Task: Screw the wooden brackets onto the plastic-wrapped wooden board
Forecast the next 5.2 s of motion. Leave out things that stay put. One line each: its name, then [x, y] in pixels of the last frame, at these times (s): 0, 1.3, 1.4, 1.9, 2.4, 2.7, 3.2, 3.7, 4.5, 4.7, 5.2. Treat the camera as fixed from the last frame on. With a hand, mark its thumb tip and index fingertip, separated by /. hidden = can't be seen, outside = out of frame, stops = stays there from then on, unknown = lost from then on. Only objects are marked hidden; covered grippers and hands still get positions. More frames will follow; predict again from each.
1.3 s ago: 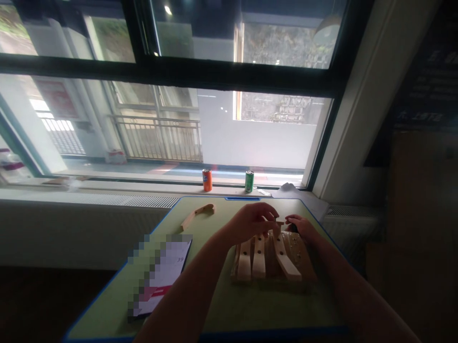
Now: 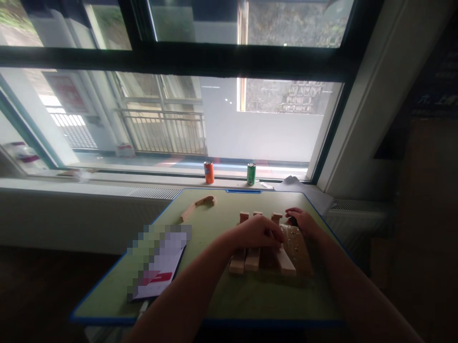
black-handled screwdriver: [291, 221] [299, 220] [300, 216] [297, 214] [290, 219] [287, 220] stops
left hand: [280, 246]/[285, 241] [280, 248]/[286, 243] [279, 248]/[285, 242] [284, 231]/[283, 214] [284, 237]/[288, 233] [286, 238]/[285, 235] [285, 238]/[284, 236] [285, 235]/[285, 231] [286, 226]/[290, 219] [288, 232]/[287, 222] [289, 231]/[288, 226]
right hand: [288, 212]/[287, 211] [294, 211]/[290, 206] [294, 207]/[292, 197] [303, 204]/[305, 189] [293, 213]/[292, 197] [289, 214]/[287, 196] [290, 212]/[283, 194] [282, 217]/[283, 203] [289, 213]/[287, 201] [286, 219]/[291, 210] [283, 219]/[283, 208]

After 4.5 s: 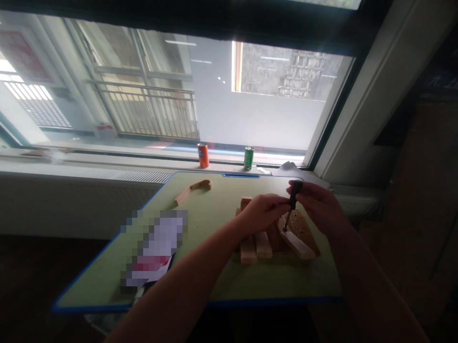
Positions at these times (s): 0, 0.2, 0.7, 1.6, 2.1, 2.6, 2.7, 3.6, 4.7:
left hand: [292, 210]/[296, 204] [294, 216]/[291, 207] [295, 215]/[292, 211] [295, 215]/[297, 214] [296, 215]/[301, 212] [295, 213]/[294, 204] [293, 210]/[293, 209] [292, 213]/[295, 217] [294, 212]/[296, 215]
right hand: [296, 197]/[294, 184] [293, 203]/[298, 193] [289, 203]/[290, 191] [291, 205]/[295, 189] [298, 197]/[295, 187] [292, 201]/[295, 181] [289, 204]/[288, 181] [293, 200]/[291, 188] [292, 203]/[293, 192]

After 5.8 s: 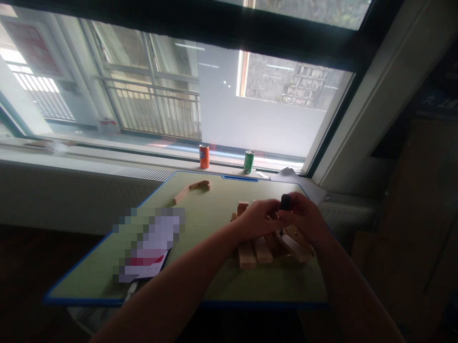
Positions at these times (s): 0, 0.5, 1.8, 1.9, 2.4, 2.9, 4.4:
black-handled screwdriver: [285, 207] [290, 206] [292, 206] [292, 206] [291, 205] [292, 201] [286, 201]
curved wooden bracket: [190, 190] [190, 190] [190, 190] [190, 190] [190, 190] [190, 190] [209, 187]
left hand: [287, 221]/[287, 214] [289, 218]/[288, 218] [291, 233]/[291, 242] [289, 227]/[290, 238] [228, 177]/[232, 192] [236, 201]/[235, 210] [208, 189]/[209, 188]

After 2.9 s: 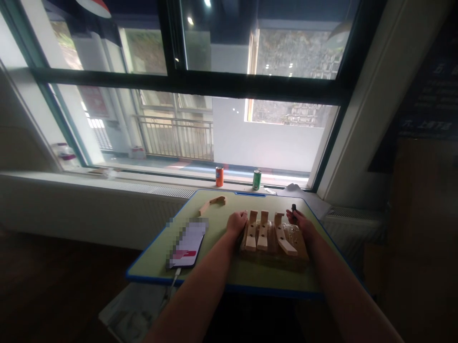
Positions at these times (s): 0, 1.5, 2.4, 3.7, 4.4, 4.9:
curved wooden bracket: [210, 203] [225, 201] [226, 204] [220, 202] [202, 194] [244, 191]
left hand: [247, 212]/[247, 220] [224, 202]/[225, 201] [228, 206]/[227, 204] [219, 203]/[225, 198] [208, 191]/[208, 191] [251, 182]/[252, 186]

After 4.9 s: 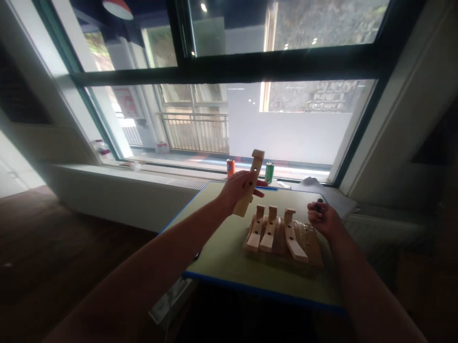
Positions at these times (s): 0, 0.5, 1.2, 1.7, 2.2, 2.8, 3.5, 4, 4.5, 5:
black-handled screwdriver: [318, 207] [331, 205] [322, 219] [320, 220] [322, 222] [324, 214] [313, 215] [345, 209] [333, 215] [324, 220]
curved wooden bracket: [249, 184] [313, 224] [311, 248] stops
small metal screw: [232, 203] [232, 203] [232, 203] [232, 203] [232, 203] [232, 203] [241, 191] [315, 220] [312, 223] [306, 230]
left hand: [255, 173]/[258, 178] [315, 216]/[310, 225] [310, 219]/[302, 228] [301, 232]/[307, 232] [298, 231]/[306, 231] [240, 186]/[241, 184] [242, 192]/[241, 193] [317, 221]/[314, 220] [311, 224]/[313, 224] [300, 233]/[307, 234]
right hand: [315, 204]/[315, 205] [326, 197]/[316, 197] [316, 209]/[307, 215] [311, 211]/[308, 221] [310, 215]/[310, 223] [322, 207]/[319, 214] [312, 212]/[312, 211] [328, 205]/[324, 209] [321, 223]/[316, 223] [315, 231]/[314, 233]

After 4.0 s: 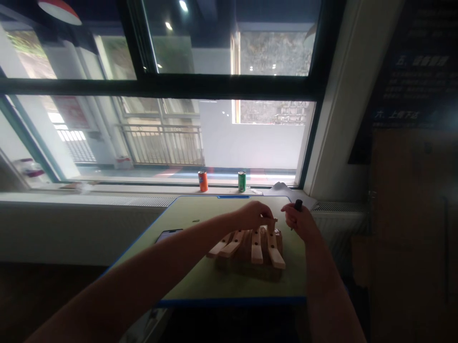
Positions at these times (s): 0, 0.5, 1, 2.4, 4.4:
black-handled screwdriver: [298, 209] [288, 215] [282, 221] [282, 222] [274, 209]
small metal screw: [274, 222] [273, 226] [269, 233] [270, 234] [274, 235]
left hand: [274, 223]/[273, 222] [270, 226]/[274, 226] [264, 237]/[271, 237] [263, 235]/[272, 235] unknown
right hand: [284, 207]/[283, 211] [279, 224]/[276, 224] [276, 232]/[275, 234] [274, 231]/[274, 233] [274, 211]/[271, 197]

